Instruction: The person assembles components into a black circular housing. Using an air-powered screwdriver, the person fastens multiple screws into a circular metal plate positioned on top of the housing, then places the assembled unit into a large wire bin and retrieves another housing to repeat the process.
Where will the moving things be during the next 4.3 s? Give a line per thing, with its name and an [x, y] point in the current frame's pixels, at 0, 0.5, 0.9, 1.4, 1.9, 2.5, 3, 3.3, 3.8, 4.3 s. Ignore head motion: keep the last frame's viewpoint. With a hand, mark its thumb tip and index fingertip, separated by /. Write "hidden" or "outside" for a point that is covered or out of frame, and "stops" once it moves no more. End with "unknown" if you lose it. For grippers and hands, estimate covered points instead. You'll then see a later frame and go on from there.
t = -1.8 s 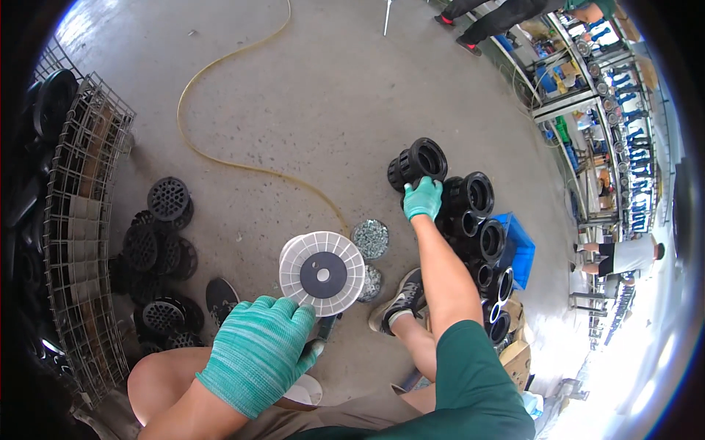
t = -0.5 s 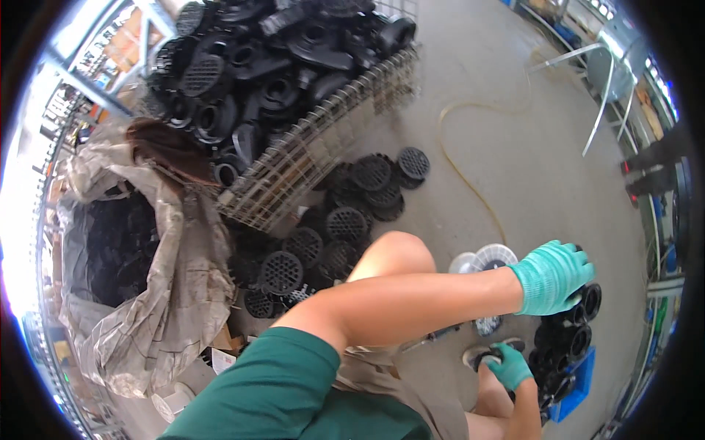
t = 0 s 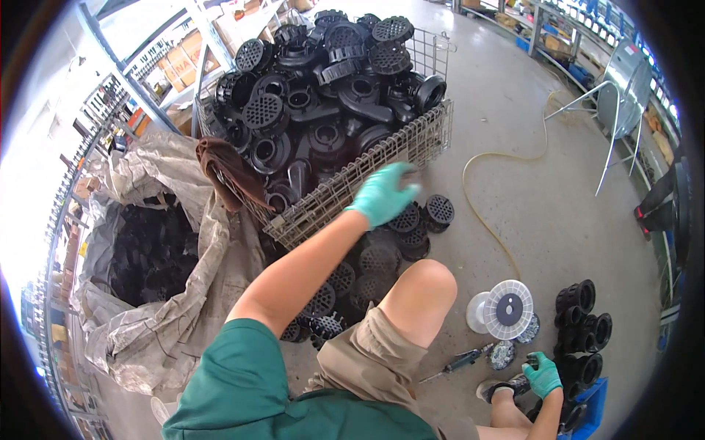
black perforated round strainer: [264, 113] [264, 113] [265, 109] [270, 78] [316, 284] [276, 370] [278, 354] stops
black perforated round strainer: [339, 69] [339, 69] [339, 69] [339, 69] [339, 69] [339, 69] [339, 69] [339, 69] [339, 69] [353, 50]
left hand: [419, 188]/[413, 167] [282, 137]/[265, 124] [285, 131]/[273, 100] [278, 83]/[268, 84] [309, 291]/[299, 264] [271, 370]/[269, 354] [291, 304]/[295, 293] [314, 183]/[313, 169] [318, 106]/[309, 83] [340, 80]/[344, 40]
right hand: [526, 368]/[531, 358] [524, 366]/[529, 359] [518, 378]/[521, 375] [523, 375]/[525, 368] [528, 374]/[528, 366] [531, 374]/[532, 367] [522, 368]/[525, 361] [523, 366]/[526, 360] [519, 386]/[522, 382] [521, 381]/[523, 376]

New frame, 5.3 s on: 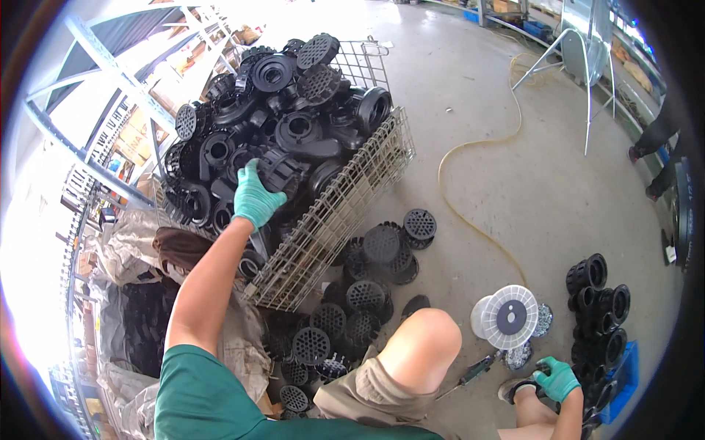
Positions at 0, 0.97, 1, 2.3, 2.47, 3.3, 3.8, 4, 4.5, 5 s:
black perforated round strainer: [278, 173] [273, 361] [273, 366] [321, 396] stops
black circular housing with spout: [303, 134] [303, 134] [303, 134] [303, 134] [303, 134] [287, 135] [308, 173] [431, 228] [508, 316] [509, 318]
left hand: [283, 194]/[257, 159] [283, 378]/[255, 358] [284, 380]/[256, 360] [316, 349]/[314, 341] [303, 276]/[297, 258] [312, 148]/[297, 138] [298, 164]/[305, 168] [430, 230]/[423, 213] [498, 321]/[501, 314] [501, 317]/[509, 311]
right hand: [537, 376]/[542, 366] [548, 382]/[548, 373] [547, 383]/[548, 373] [544, 384]/[546, 376] [540, 380]/[542, 372] [536, 388]/[541, 381] [534, 376]/[539, 363] [532, 373]/[536, 359] [541, 389]/[543, 378] [547, 390]/[551, 376]

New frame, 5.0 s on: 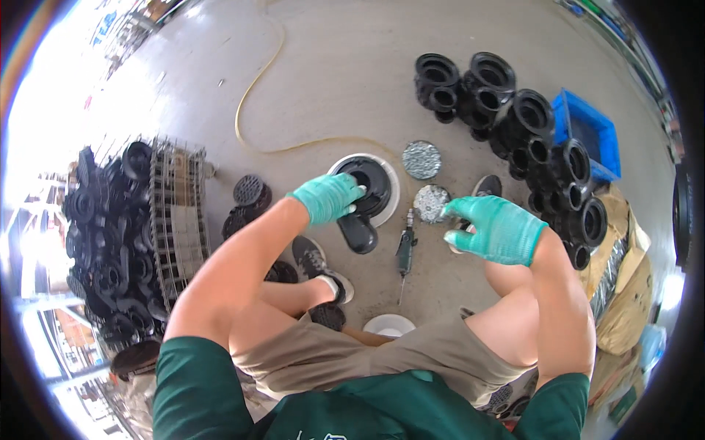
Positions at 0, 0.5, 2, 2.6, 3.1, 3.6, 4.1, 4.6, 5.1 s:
black circular housing with spout: [361, 194] [358, 194] [358, 194] [358, 194] [358, 194] [358, 194] [361, 215] stops
black perforated round strainer: [253, 314] [253, 314] [253, 314] [255, 310] [201, 192] [336, 202] [353, 176] [356, 179] [352, 174]
left hand: [353, 200]/[358, 187] [232, 233]/[232, 226] [263, 285]/[252, 274] [283, 296]/[273, 292] [230, 192]/[214, 173] [350, 239]/[337, 151] [364, 201]/[341, 155] [367, 212]/[342, 160] [367, 211]/[340, 155]
right hand: [455, 235]/[452, 213] [468, 228]/[462, 212] [468, 221]/[461, 210] [457, 227]/[455, 212] [340, 136]/[331, 146] [374, 173]/[372, 151] [375, 164]/[376, 140] [382, 177]/[380, 147] [390, 173]/[384, 147]

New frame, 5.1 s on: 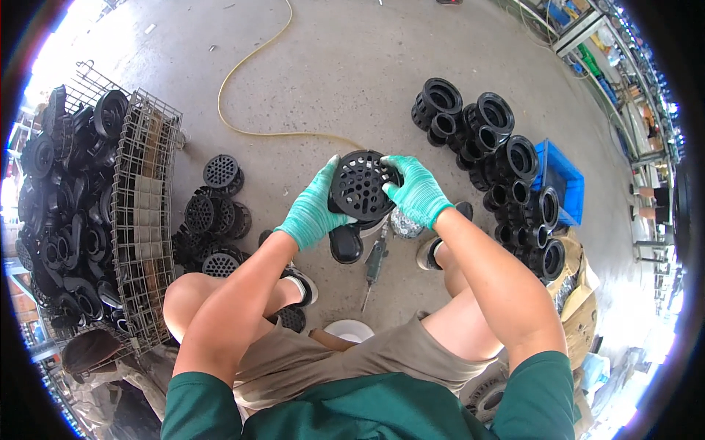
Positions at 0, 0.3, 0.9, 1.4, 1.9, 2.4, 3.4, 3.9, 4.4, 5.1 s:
left hand: [356, 220]/[339, 159] [357, 216]/[342, 160] [353, 211]/[346, 168] [333, 173]/[341, 178] [332, 176]/[340, 180] [331, 178]/[338, 178] [332, 183]/[338, 179] [348, 212]/[333, 180] [340, 218]/[331, 181] [320, 229]/[323, 181]
right hand: [387, 188]/[385, 161] [390, 197]/[384, 171] [385, 206]/[382, 177] [387, 205]/[379, 175] [386, 206]/[376, 175] [388, 199]/[386, 171] [383, 201]/[378, 188] [380, 198]/[374, 183] [382, 192]/[384, 175] [405, 189]/[406, 173]

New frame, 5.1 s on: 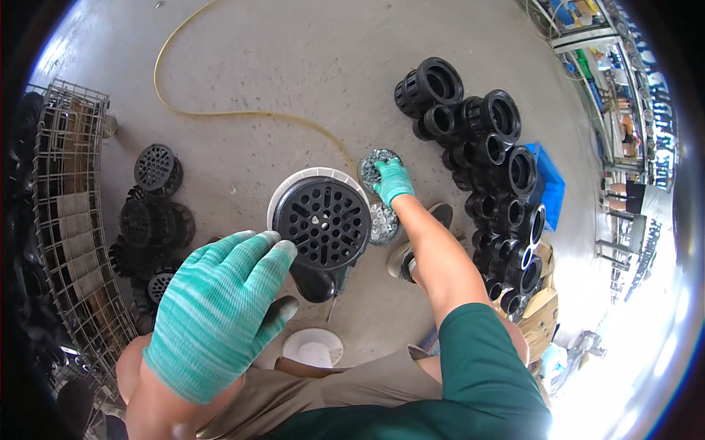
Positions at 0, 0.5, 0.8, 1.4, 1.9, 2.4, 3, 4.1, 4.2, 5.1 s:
handful of silver screws: hidden [394, 174] [402, 181] [416, 193] [399, 337] [367, 330] hidden hidden hidden hidden
left hand: [287, 309]/[288, 245] [296, 309]/[305, 248] [298, 311]/[308, 252] [332, 311]/[325, 252] [343, 261]/[396, 305] [361, 295]/[397, 288] [377, 357]/[389, 346] [382, 349]/[388, 342] [383, 346]/[388, 339] [375, 339]/[382, 335]
right hand: [378, 181]/[379, 161] [393, 175]/[392, 169] [406, 175]/[406, 170] [431, 167]/[420, 176] [496, 285]/[400, 295] [486, 278]/[451, 278] [396, 208]/[395, 200] [394, 223]/[389, 214] [399, 223]/[392, 213] [374, 224]/[381, 221]

